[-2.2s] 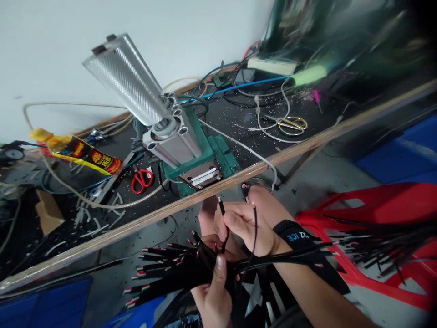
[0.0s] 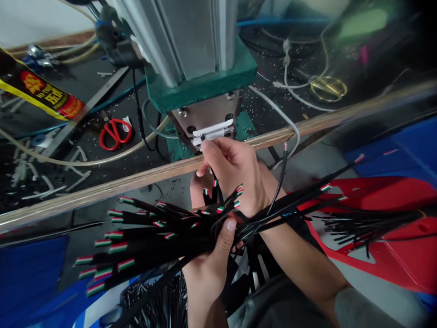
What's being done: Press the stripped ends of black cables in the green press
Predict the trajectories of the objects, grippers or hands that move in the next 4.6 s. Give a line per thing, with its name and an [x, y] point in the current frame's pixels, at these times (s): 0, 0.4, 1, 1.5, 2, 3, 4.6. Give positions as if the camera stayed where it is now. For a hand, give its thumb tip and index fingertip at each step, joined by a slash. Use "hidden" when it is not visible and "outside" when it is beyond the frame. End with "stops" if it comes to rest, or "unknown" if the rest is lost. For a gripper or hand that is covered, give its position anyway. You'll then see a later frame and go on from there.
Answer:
left hand: [232, 218]/[217, 211] [231, 221]/[214, 215] [229, 217]/[212, 212] [237, 216]/[231, 222] [233, 225]/[229, 224] [238, 224]/[229, 232] [219, 218]/[210, 215]
right hand: [198, 139]/[205, 170] [198, 136]/[209, 168] [198, 140]/[211, 168] [209, 150]/[208, 177] [235, 172]/[236, 201] unknown

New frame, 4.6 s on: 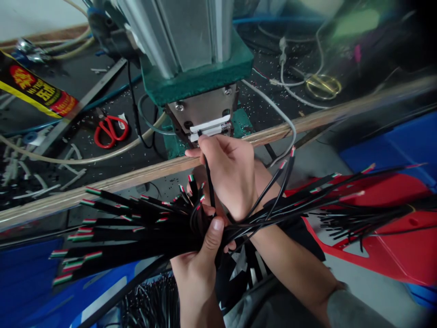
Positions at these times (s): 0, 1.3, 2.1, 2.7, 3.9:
bundle of black cables with stripped ends: [193, 233] [200, 244] [195, 234] [196, 239] [201, 237]
left hand: [217, 214]/[207, 212] [233, 227]/[225, 230] [228, 220]/[222, 221] [222, 221]/[215, 216] [227, 225]/[214, 228]

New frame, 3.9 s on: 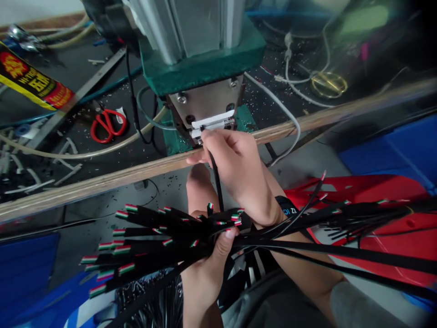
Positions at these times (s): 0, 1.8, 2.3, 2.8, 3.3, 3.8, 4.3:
bundle of black cables with stripped ends: [201, 237] [195, 236] [196, 231] [202, 237] [202, 224] [203, 221] [205, 220]
left hand: [227, 224]/[214, 227] [228, 226]/[222, 230] [227, 221]/[203, 205] [233, 222]/[219, 219] [232, 210]/[224, 210] [228, 211]/[217, 206] [228, 211]/[216, 205]

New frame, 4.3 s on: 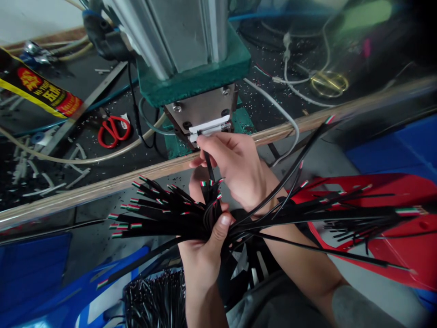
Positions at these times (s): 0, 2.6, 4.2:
bundle of black cables with stripped ends: [203, 221] [203, 220] [208, 241]
left hand: [227, 212]/[216, 207] [225, 211]/[215, 207] [237, 226]/[222, 215]
right hand: [194, 134]/[204, 162] [191, 129]/[204, 166] [216, 178]/[225, 197]

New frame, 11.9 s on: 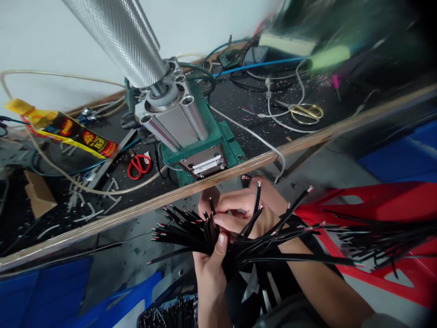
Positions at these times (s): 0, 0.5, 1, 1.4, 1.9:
left hand: [222, 230]/[209, 215] [226, 234]/[218, 226] [223, 227]/[219, 223] [222, 223]/[216, 223] [222, 223]/[212, 219]

